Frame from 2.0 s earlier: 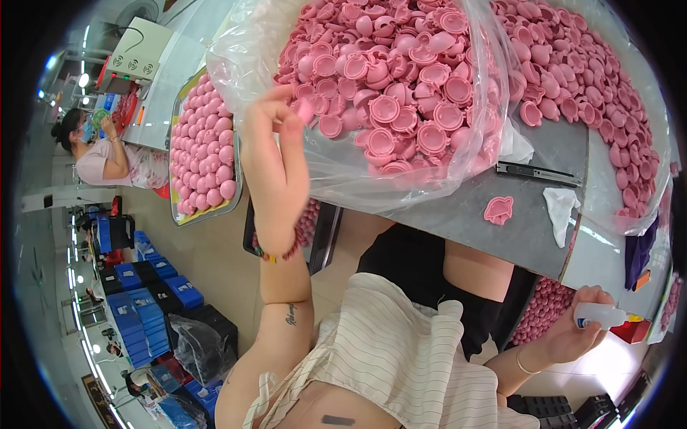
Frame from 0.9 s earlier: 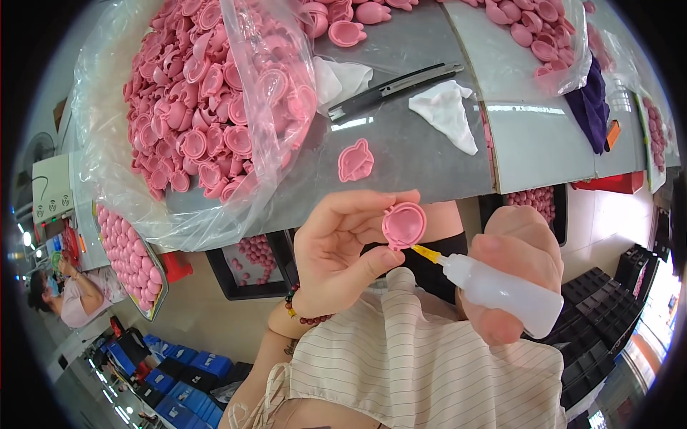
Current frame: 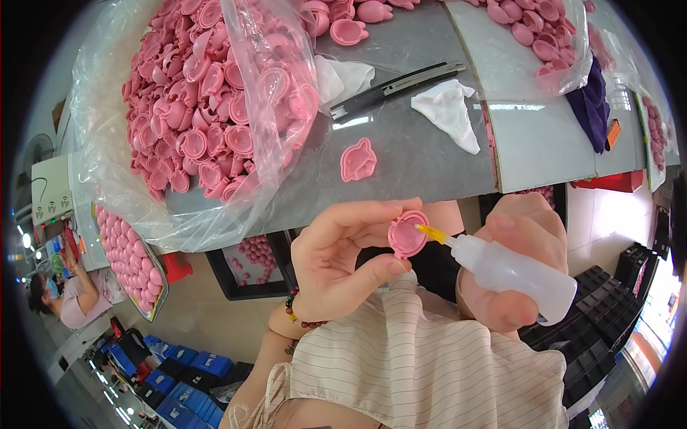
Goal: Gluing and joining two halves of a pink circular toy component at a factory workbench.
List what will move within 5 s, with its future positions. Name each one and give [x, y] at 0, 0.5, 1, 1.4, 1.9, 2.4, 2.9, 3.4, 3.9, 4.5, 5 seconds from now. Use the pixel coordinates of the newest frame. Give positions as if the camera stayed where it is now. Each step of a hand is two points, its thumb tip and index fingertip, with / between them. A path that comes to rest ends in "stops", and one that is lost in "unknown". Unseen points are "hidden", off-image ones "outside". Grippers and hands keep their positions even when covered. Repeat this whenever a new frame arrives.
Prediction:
glue bottle with yellow nozzle: [513, 277] [513, 286] [589, 116] [591, 116] [595, 116] [595, 116] [595, 116] [595, 116] [571, 147] [464, 115] [404, 221]
small white wiping cloth: [449, 110] [449, 110] [449, 110] [449, 110] [449, 110] [449, 110] [449, 110] [449, 110] [449, 110] [434, 114] [390, 193]
pink round toy half: [408, 234] [399, 223] [382, 244] [384, 239] [384, 232] [401, 238] [413, 226] [390, 230] [342, 239] [372, 239] hidden
pink round toy half: [523, 33] [523, 33] [523, 33] [523, 33] [504, 46] [415, 244] [419, 233] [391, 242] [328, 236] [361, 252] hidden
left hand: [402, 264]/[391, 207] [399, 248]/[383, 210] [367, 263]/[371, 206] [388, 272]/[368, 217] [387, 271]/[365, 206] [403, 260]/[399, 213] [423, 273]/[417, 204] [404, 278]/[393, 214] [286, 266]/[360, 199] [390, 294]/[367, 220] [393, 238]/[387, 212]
right hand: [516, 370]/[509, 235] [533, 367]/[532, 248] [585, 122]/[603, 120] [539, 60]/[550, 34] [512, 55]/[519, 37] [418, 258]/[430, 215] [419, 250]/[426, 238] [596, 156]/[618, 153] [578, 140]/[573, 117] [485, 117]/[485, 101] [460, 244]/[436, 184]

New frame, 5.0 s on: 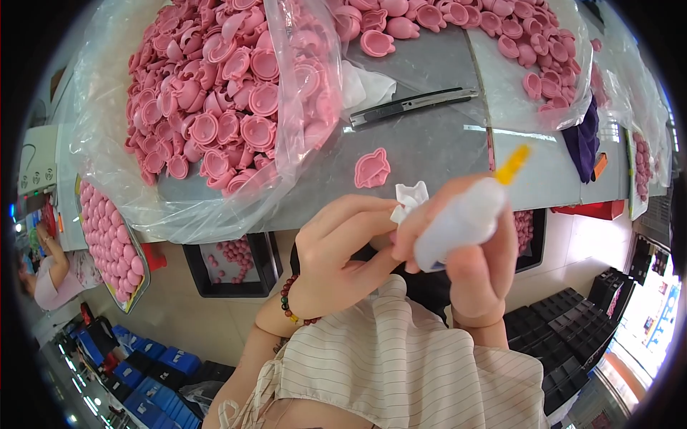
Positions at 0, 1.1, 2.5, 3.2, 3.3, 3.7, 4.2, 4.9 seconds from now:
glue bottle with yellow nozzle: [462, 223] [529, 171] [530, 167] [531, 171] [529, 171] [540, 200] [483, 256] [558, 294]
small white wiping cloth: [409, 202] [447, 131] stops
pink round toy half: hidden hidden hidden hidden hidden [229, 191] [411, 242] [425, 238]
left hand: [396, 245]/[395, 220] [103, 231]/[92, 222] [85, 187]/[76, 180] [148, 153]/[131, 129] [172, 124]/[157, 99] [253, 196]/[221, 213] [423, 266]/[446, 212] [419, 266]/[414, 201]
right hand: [481, 249]/[450, 198] [546, 172]/[519, 142] [545, 167]/[521, 142] [551, 177]/[525, 151] [547, 178]/[521, 151] [560, 211]/[526, 179] [510, 270]/[473, 224] [539, 345]/[542, 251]

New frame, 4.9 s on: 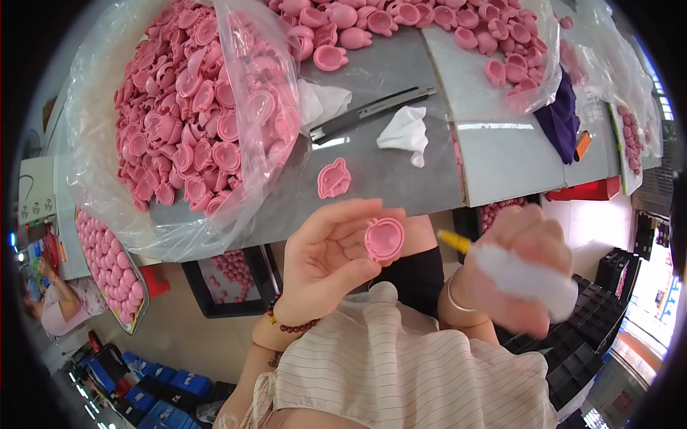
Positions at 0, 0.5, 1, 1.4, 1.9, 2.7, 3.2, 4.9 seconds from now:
glue bottle with yellow nozzle: [523, 279] [455, 298] [466, 290] [469, 280] [528, 254] [551, 130] stops
pink round toy half: [384, 239] [375, 239] [377, 241] [373, 246] [366, 237] [363, 253] [366, 246] [379, 246]
pink round toy half: [495, 73] [495, 73] [495, 73] [495, 73] [495, 73] [477, 65] [473, 166] [384, 255]
left hand: [381, 267]/[372, 205] [373, 265]/[359, 209] [370, 270]/[366, 217] [377, 279]/[359, 225] [366, 266]/[350, 217] [352, 281]/[349, 214] [355, 275]/[354, 208] [395, 288]/[381, 228]
right hand: [513, 335]/[505, 237] [426, 355]/[438, 261] [456, 354]/[448, 254] [472, 346]/[452, 244] [536, 289]/[539, 220] [479, 71]/[477, 56] [485, 176]/[485, 152] [550, 138]/[566, 131]

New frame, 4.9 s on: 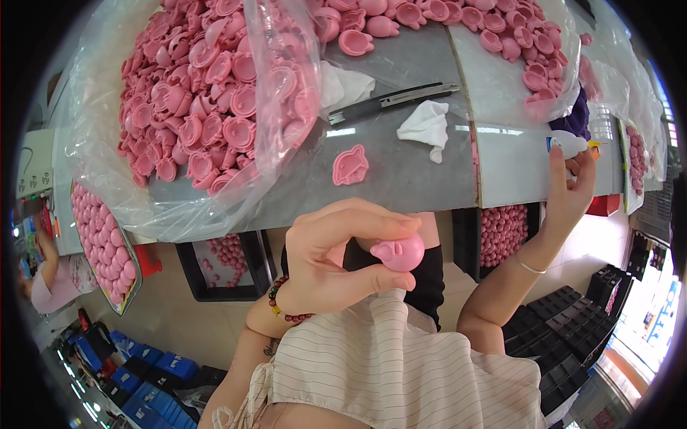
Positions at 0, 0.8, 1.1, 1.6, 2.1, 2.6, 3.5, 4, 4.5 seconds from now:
glue bottle with yellow nozzle: [567, 144] [534, 163] [537, 168] [545, 223] [443, 260] [527, 225] [484, 296] [493, 281] [487, 296]
pink round toy half: hidden hidden hidden [144, 192] [380, 250] [377, 245] [395, 243] [391, 242] [373, 234]
left hand: [409, 290]/[402, 226] [110, 259]/[99, 250] [106, 240]/[88, 231] [160, 194]/[151, 195] [381, 271]/[388, 232] [389, 274]/[390, 203] [390, 274]/[388, 206] [385, 272]/[383, 211] [372, 267]/[357, 214]
right hand: [566, 152]/[581, 148] [541, 164]/[534, 142] [539, 165]/[532, 144] [554, 230]/[547, 194] [449, 288]/[428, 240] [530, 244]/[541, 182] [461, 360]/[473, 254] [475, 335]/[488, 242] [504, 350]/[502, 258]

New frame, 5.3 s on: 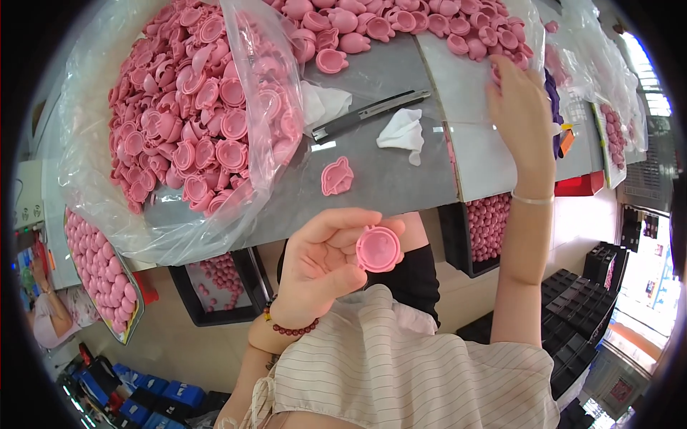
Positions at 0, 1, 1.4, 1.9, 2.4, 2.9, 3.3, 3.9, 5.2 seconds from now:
glue bottle with yellow nozzle: [556, 129] [556, 129] [556, 129] [543, 132] [484, 152] [493, 161] [494, 161] [490, 155] [483, 134]
metal tray with yellow-edged liner: [101, 270] [101, 270] [101, 270] [101, 270] [101, 270] [101, 270] [101, 270] [100, 264] [210, 297]
pink round toy half: [378, 249] [397, 241] [397, 230] [375, 234] [351, 251] [122, 302] hidden hidden hidden
pink round toy half: [497, 74] [412, 245] [397, 242] [380, 240] [346, 248] [122, 302] hidden hidden hidden
left hand: [364, 276]/[371, 214] [400, 268]/[397, 220] [405, 270]/[399, 214] [389, 279]/[386, 219] [331, 274]/[359, 215] [124, 293]/[111, 286] [125, 262]/[104, 247] [127, 312]/[125, 300] [226, 326]/[221, 321]
right hand: [500, 77]/[500, 59] [409, 250]/[414, 221] [425, 243]/[427, 236] [543, 144]/[563, 135] [497, 159]/[481, 126] [508, 165]/[484, 135] [508, 165]/[485, 135] [503, 159]/[483, 130] [496, 130]/[472, 110]

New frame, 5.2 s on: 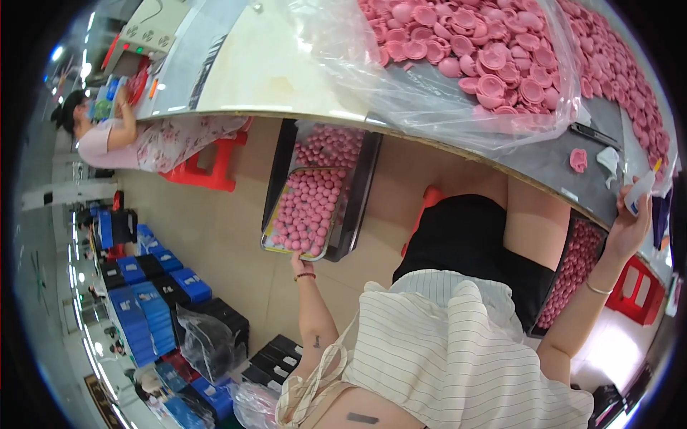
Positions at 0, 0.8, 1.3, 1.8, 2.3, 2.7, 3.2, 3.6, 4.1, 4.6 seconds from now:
glue bottle with yellow nozzle: [640, 193] [638, 197] [635, 201] [640, 203] [640, 205] [639, 207] [645, 202] stops
metal tray with yellow-edged liner: [306, 212] [307, 179] [265, 206] [200, 150] [296, 81] [297, 63] [316, 61] stops
left hand: [301, 248]/[298, 241] [288, 194]/[289, 193] [238, 251]/[236, 236] [212, 243]/[205, 225] [292, 150]/[285, 133] [287, 134]/[292, 122] [570, 202]/[576, 185] [559, 170]/[577, 163] [498, 48]/[491, 17] [452, 50]/[459, 38]
right hand: [646, 196]/[636, 176] [644, 197]/[634, 179] [641, 205]/[632, 185] [645, 209]/[635, 187] [645, 212]/[634, 191] [642, 214]/[633, 192] [648, 212]/[637, 191] [646, 214]/[634, 195] stops

